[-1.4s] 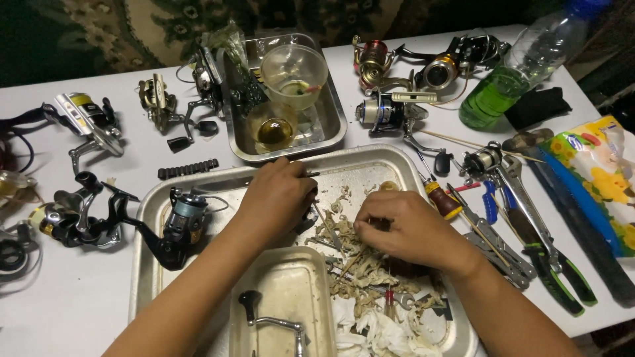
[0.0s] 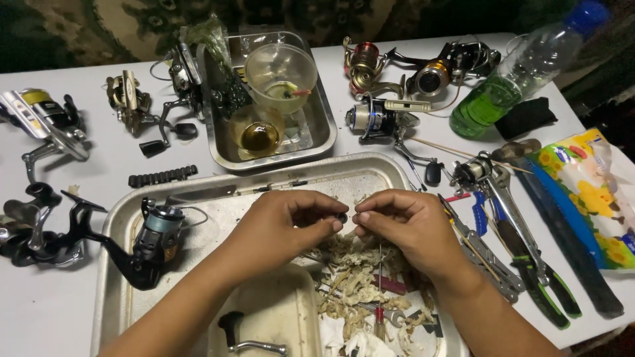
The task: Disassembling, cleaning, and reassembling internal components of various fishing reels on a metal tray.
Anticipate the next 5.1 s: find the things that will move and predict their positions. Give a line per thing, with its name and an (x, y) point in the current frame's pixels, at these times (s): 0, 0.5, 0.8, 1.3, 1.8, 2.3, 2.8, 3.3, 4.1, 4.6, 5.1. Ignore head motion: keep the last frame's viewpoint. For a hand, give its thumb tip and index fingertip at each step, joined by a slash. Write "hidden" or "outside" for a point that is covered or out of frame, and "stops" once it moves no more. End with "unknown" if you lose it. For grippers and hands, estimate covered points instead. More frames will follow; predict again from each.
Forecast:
small black ring-shaped reel part: (341, 217) (335, 224) (327, 228) (323, 232) (327, 238) (327, 241) (327, 239) (328, 243) (328, 241) (318, 216) (311, 205)
tiny metal bearing: (356, 215) (353, 222) (348, 226) (342, 230) (330, 238) (330, 241) (331, 238) (330, 239) (330, 241) hidden hidden
left hand: (335, 225)/(346, 209) (333, 233)/(341, 218) (325, 234)/(333, 223) (321, 241)/(330, 226) (324, 245)/(333, 233) (324, 249)/(334, 235) (324, 248)/(332, 235) (326, 253)/(332, 242) (322, 253)/(329, 238) (312, 224)/(318, 208) (313, 228)/(319, 222)
right hand: (359, 221)/(355, 210) (354, 231)/(355, 218) (350, 231)/(348, 219) (344, 236)/(341, 222) (338, 243)/(336, 233) (336, 244)/(335, 232) (337, 241)/(338, 234) (334, 249)/(336, 240) (339, 244)/(336, 233) (352, 207)/(333, 201) (337, 227)/(318, 211)

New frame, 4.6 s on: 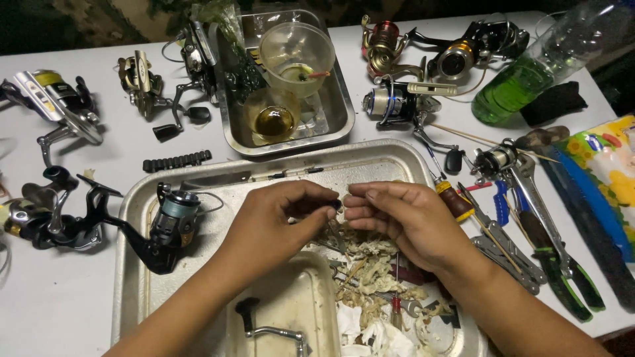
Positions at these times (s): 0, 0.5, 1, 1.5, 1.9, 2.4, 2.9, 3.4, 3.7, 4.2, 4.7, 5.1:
small black ring-shaped reel part: (336, 204) (329, 194) (322, 183) (322, 188) stops
pink-handled small brush: hidden hidden (425, 247) (425, 247) (425, 247) (425, 247) (420, 229) (464, 210) (466, 175) (432, 178) (434, 171) (442, 165)
small round cap of grease: (396, 189) (396, 189) (396, 189) (396, 189) (396, 189) (396, 189) (396, 189) (396, 189) (396, 189) (396, 189) (397, 189) (393, 175)
left hand: (330, 213)/(336, 196) (331, 216)/(338, 211) (318, 197)/(321, 178) (318, 200)/(323, 180) (318, 195)/(321, 179) (317, 196)/(324, 184) stops
right hand: (370, 196)/(350, 190) (354, 216)/(334, 200) (363, 188)/(359, 161) (361, 180)/(337, 167) (379, 175)/(354, 156) (416, 190)/(418, 184) (421, 228)/(421, 224) (463, 202)/(453, 188) (444, 175)/(443, 161) (413, 175)/(412, 174) (419, 171)/(416, 160) (429, 163)/(428, 171)

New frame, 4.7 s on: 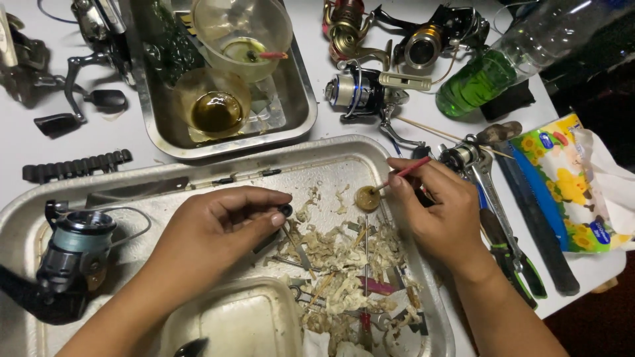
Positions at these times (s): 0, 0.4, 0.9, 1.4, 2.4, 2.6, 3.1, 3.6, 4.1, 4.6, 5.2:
small black ring-shaped reel part: (286, 210) (283, 208) (285, 209) (294, 224) (295, 231) (297, 236) (296, 236) (297, 237) (297, 237) (300, 245) (299, 246)
pink-handled small brush: (403, 173) (410, 164) (431, 157) (392, 216) (360, 250) (368, 241) (374, 229) (373, 238) (368, 242) (383, 239) (396, 250)
small round cap of grease: (367, 197) (363, 182) stops
left hand: (281, 218)/(289, 202) (278, 217)/(286, 201) (280, 217)/(288, 201) (292, 236)/(298, 216) (296, 244)/(295, 226) (297, 248)/(299, 233) (297, 250)/(297, 232) (295, 249)/(295, 231) (296, 252)/(295, 232) (298, 258)/(297, 241) (292, 253)/(304, 238)
right hand: (395, 181)/(390, 168) (403, 170)/(401, 179) (429, 160)/(424, 151) (385, 240)/(379, 223) (344, 266)/(340, 255) (348, 262)/(349, 249) (362, 245)/(356, 239) (362, 252)/(358, 246) (355, 261)/(353, 250) (377, 256)/(372, 248) (395, 260)/(394, 247)

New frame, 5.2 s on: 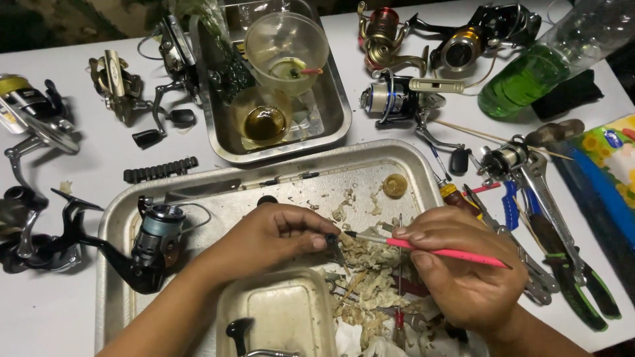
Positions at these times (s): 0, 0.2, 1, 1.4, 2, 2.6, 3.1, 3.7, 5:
pink-handled small brush: (429, 250) (416, 255) (391, 260) (391, 251) (398, 253) (397, 251) (400, 250) (425, 253) (461, 210)
right hand: (417, 252)/(416, 239) (402, 255)/(401, 245) (375, 260)/(373, 254) (374, 253)/(373, 247) (383, 255)/(380, 249) (382, 252)/(380, 245) (388, 255)/(384, 246) (416, 253)/(412, 242) (443, 214)/(445, 203)

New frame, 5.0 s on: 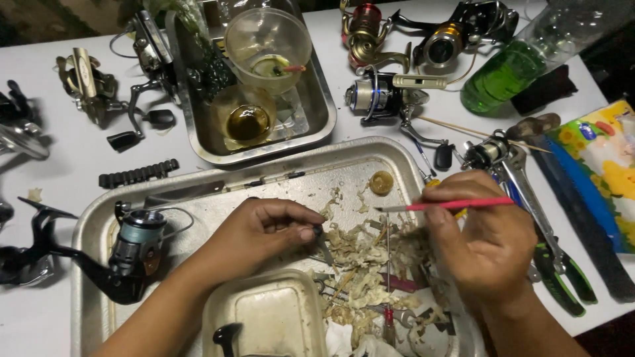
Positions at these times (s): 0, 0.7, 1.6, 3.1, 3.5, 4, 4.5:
pink-handled small brush: (446, 205) (406, 176) (434, 186) (375, 244) (373, 246) (372, 249) (372, 251)
left hand: (312, 235)/(323, 222) (307, 228)/(315, 216) (305, 228)/(314, 211) (317, 248)/(325, 222) (315, 242)/(324, 220) (313, 236)/(322, 215) (316, 239)/(326, 219)
right hand: (428, 210)/(430, 199) (397, 179)/(392, 172) (425, 191)/(426, 187) (358, 247)/(356, 238) (355, 250)/(357, 244) stops

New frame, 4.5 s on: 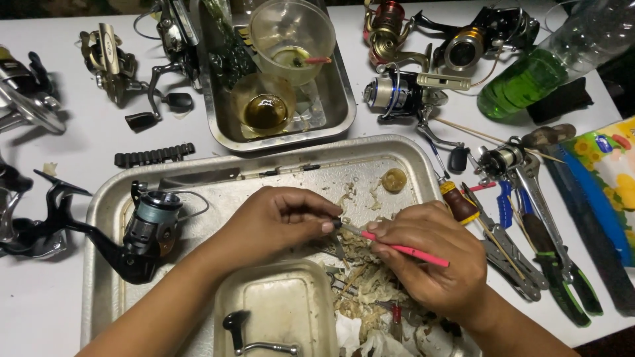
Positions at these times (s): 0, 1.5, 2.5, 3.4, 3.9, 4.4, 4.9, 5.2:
small black ring-shaped reel part: (335, 223) (336, 228) (333, 230) (334, 233) (320, 213) (309, 203) (291, 177) (274, 166)
pink-handled small brush: (394, 245) (396, 253) (444, 232) (443, 239) (468, 233) (434, 240) (407, 273) (407, 273)
left hand: (332, 231)/(341, 213) (329, 236)/(342, 214) (328, 238)/(341, 208) (331, 246)/(342, 211) (316, 228)/(326, 189) (303, 217)/(311, 178) (289, 196)/(289, 152) (277, 187)/(265, 137)
right hand: (375, 245)/(377, 237) (377, 249)/(380, 240) (421, 236)/(423, 225) (417, 245)/(416, 236) (443, 228)/(445, 219) (430, 227)/(418, 220) (425, 224)/(418, 213) (350, 183)/(345, 174)

